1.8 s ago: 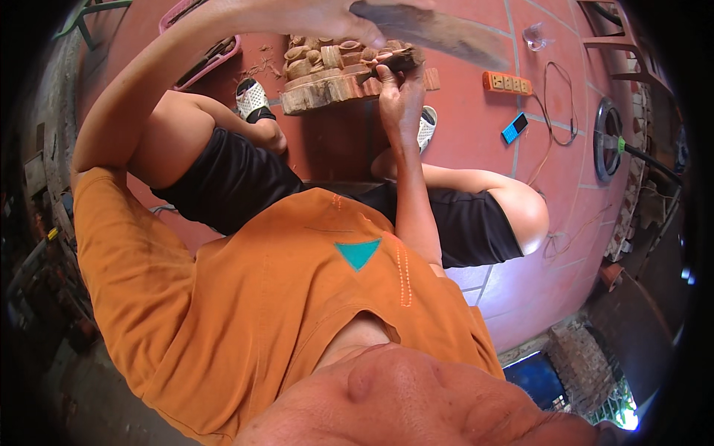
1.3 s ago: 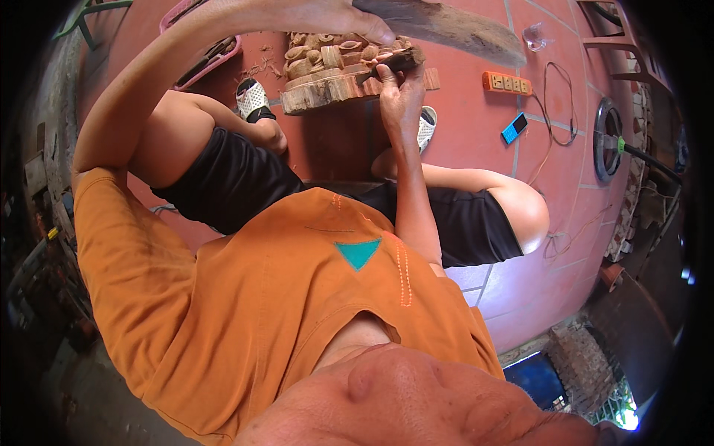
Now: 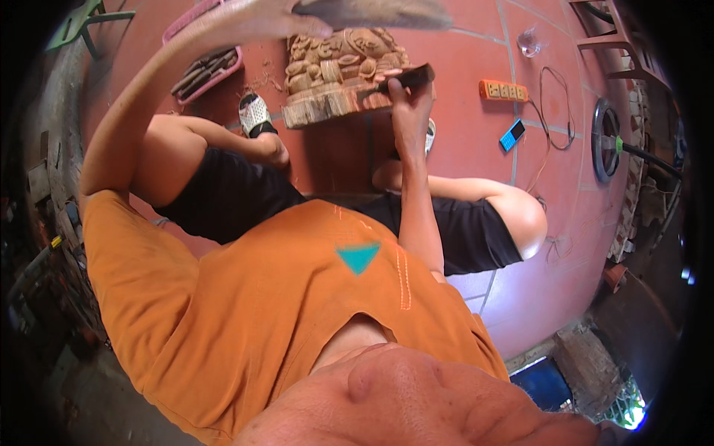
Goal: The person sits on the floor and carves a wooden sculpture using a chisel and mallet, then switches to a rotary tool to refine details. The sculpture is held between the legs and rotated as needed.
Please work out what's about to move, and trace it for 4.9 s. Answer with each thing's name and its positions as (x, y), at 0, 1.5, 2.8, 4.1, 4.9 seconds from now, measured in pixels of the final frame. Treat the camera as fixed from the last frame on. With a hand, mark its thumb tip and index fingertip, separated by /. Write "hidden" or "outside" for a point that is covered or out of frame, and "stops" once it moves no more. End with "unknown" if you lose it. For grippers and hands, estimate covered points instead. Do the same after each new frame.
long wooden mallet: (346, 11) (297, 46) (299, 46) hidden (296, 45)
dark-handled chisel: (404, 79) (398, 84) (399, 87) (403, 92) (395, 94)
left hand: (324, 33)/outside (273, 73)/(290, 38) (279, 82)/(297, 21) unknown
right hand: (391, 79)/(400, 69) (377, 82)/(388, 74) (380, 88)/(392, 80) (387, 90)/(399, 80) (371, 94)/(384, 82)

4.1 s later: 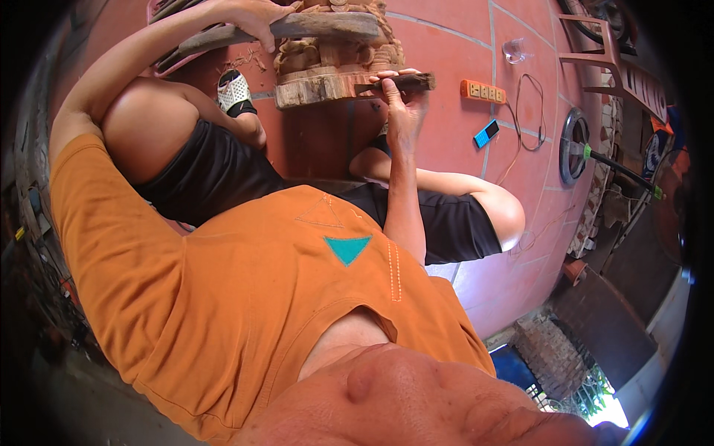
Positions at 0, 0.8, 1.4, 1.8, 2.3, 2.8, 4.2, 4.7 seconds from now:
long wooden mallet: hidden (295, 23) (294, 26) (292, 26) (288, 23) (289, 24) (299, 17) (365, 7)
dark-handled chisel: (402, 84) (395, 84) (402, 87) (389, 83) (387, 80) (391, 82) (410, 84) (401, 76)
right hand: (386, 79)/(399, 71) (370, 81)/(386, 72) (378, 84)/(392, 79) (372, 81)/(385, 72) (371, 80)/(383, 72) (374, 79)/(386, 71) (393, 76)/(402, 73) (382, 73)/(396, 63)

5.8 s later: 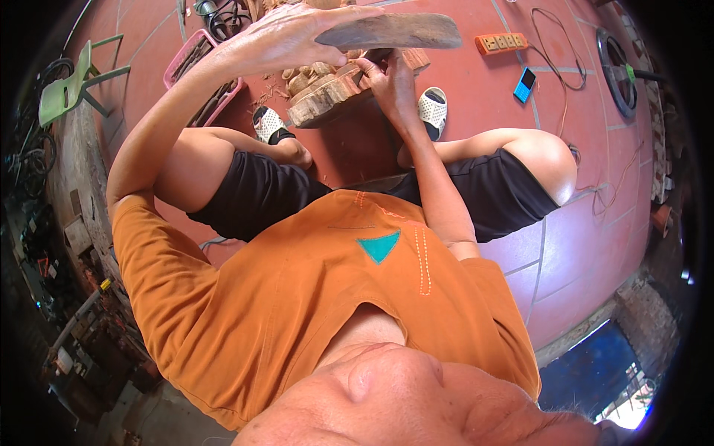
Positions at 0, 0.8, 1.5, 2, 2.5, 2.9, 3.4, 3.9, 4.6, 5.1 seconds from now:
long wooden mallet: (357, 32) (365, 34) (363, 28) (372, 17) (366, 24) (358, 29) (364, 27) (363, 32) (354, 29) (357, 28)
dark-handled chisel: (377, 56) (376, 57) (379, 54) (379, 51) (373, 52) (386, 57) (379, 56) (378, 57) (392, 60) (380, 62)
left hand: (346, 63)/(380, 6) (357, 62)/(391, 5) (353, 60)/(383, 5) (360, 47)/outside (355, 54)/outside (338, 53)/(381, 2) (353, 58)/outside (353, 64)/(385, 7) (342, 58)/(375, 3) (349, 58)/(382, 4)
right hand: (357, 60)/(372, 49) (357, 61)/(371, 48) (361, 59)/(375, 48) (361, 57)/(373, 49) (354, 59)/(370, 48) (369, 57)/(374, 52) (363, 62)/(372, 52) (362, 63)/(371, 54) (376, 62)/(384, 53) (364, 73)/(375, 60)

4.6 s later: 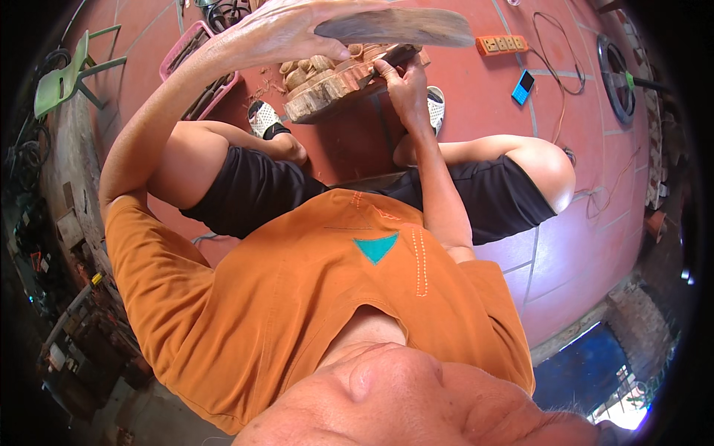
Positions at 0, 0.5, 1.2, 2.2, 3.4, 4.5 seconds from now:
long wooden mallet: (359, 27) (362, 26) (361, 28) (355, 41) (310, 61) (267, 92)
dark-handled chisel: (393, 59) (381, 60) (389, 61) (380, 65) (380, 61) (355, 50)
left hand: (345, 56)/(382, 1) (352, 56)/(389, 3) (351, 59)/outside (346, 65)/(371, 17) (327, 77)/(321, 64) (294, 110)/(282, 99)
right hand: (376, 60)/(386, 51) (364, 71)/(376, 58) (372, 65)/(382, 57) (364, 71)/(377, 59) (361, 68)/(371, 62) (350, 70)/(353, 55)

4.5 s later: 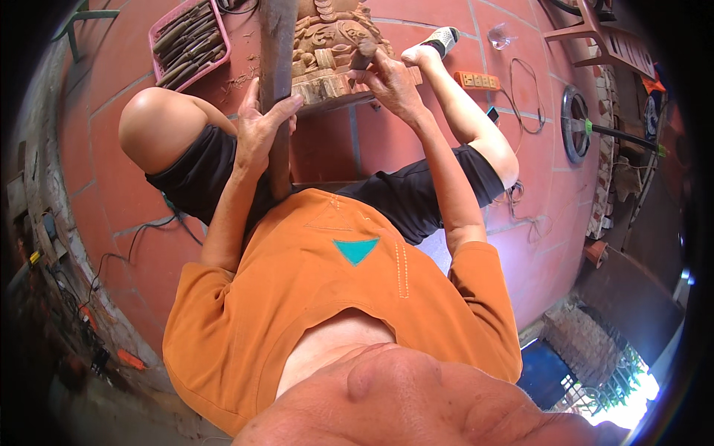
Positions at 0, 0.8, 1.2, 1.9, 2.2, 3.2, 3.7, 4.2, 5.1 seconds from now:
long wooden mallet: (277, 72) (290, 76) (293, 78) (301, 81) (308, 79) (306, 75) (312, 76) (293, 81) (89, 123)
dark-handled chisel: (361, 58) (348, 59) (338, 62) (344, 60) (343, 60) (362, 57) (339, 73) (423, 64) (387, 66)
left hand: (301, 97)/(287, 84) (311, 102)/(298, 89) (318, 104)/(299, 82) (321, 111)/(299, 80) (321, 112)/(309, 91) (326, 109)/(306, 84) (327, 109)/(310, 84) (309, 97)/(300, 91) (86, 129)/(91, 79)
right hand: (351, 75)/(357, 61) (342, 74)/(345, 54) (337, 78)/(336, 51) (342, 76)/(340, 52) (341, 76)/(339, 57) (349, 70)/(353, 56) (334, 86)/(339, 64) (413, 61)/(410, 59) (378, 72)/(382, 70)

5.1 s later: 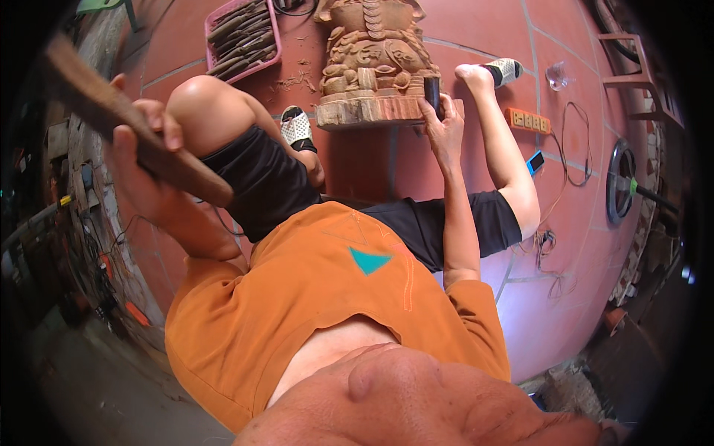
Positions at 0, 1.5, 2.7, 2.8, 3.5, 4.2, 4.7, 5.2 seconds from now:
dark-handled chisel: (432, 95) (430, 95) (544, 134) (547, 131) hidden hidden hidden hidden
left hand: (119, 130)/(130, 78) (272, 147)/(266, 142) (265, 46)/(282, 24) (267, 45)/(284, 23) (302, 54)/(322, 27) (296, 53)/(313, 25) (293, 49)/(304, 23) (290, 46)/(302, 19)
right hand: (421, 100)/(427, 98) (418, 100)/(430, 99) (539, 136)/(537, 141) (540, 130)/(539, 138) (492, 146)/(491, 152) (472, 91)/(472, 95) (466, 155)/(466, 157) (474, 150)/(474, 151)

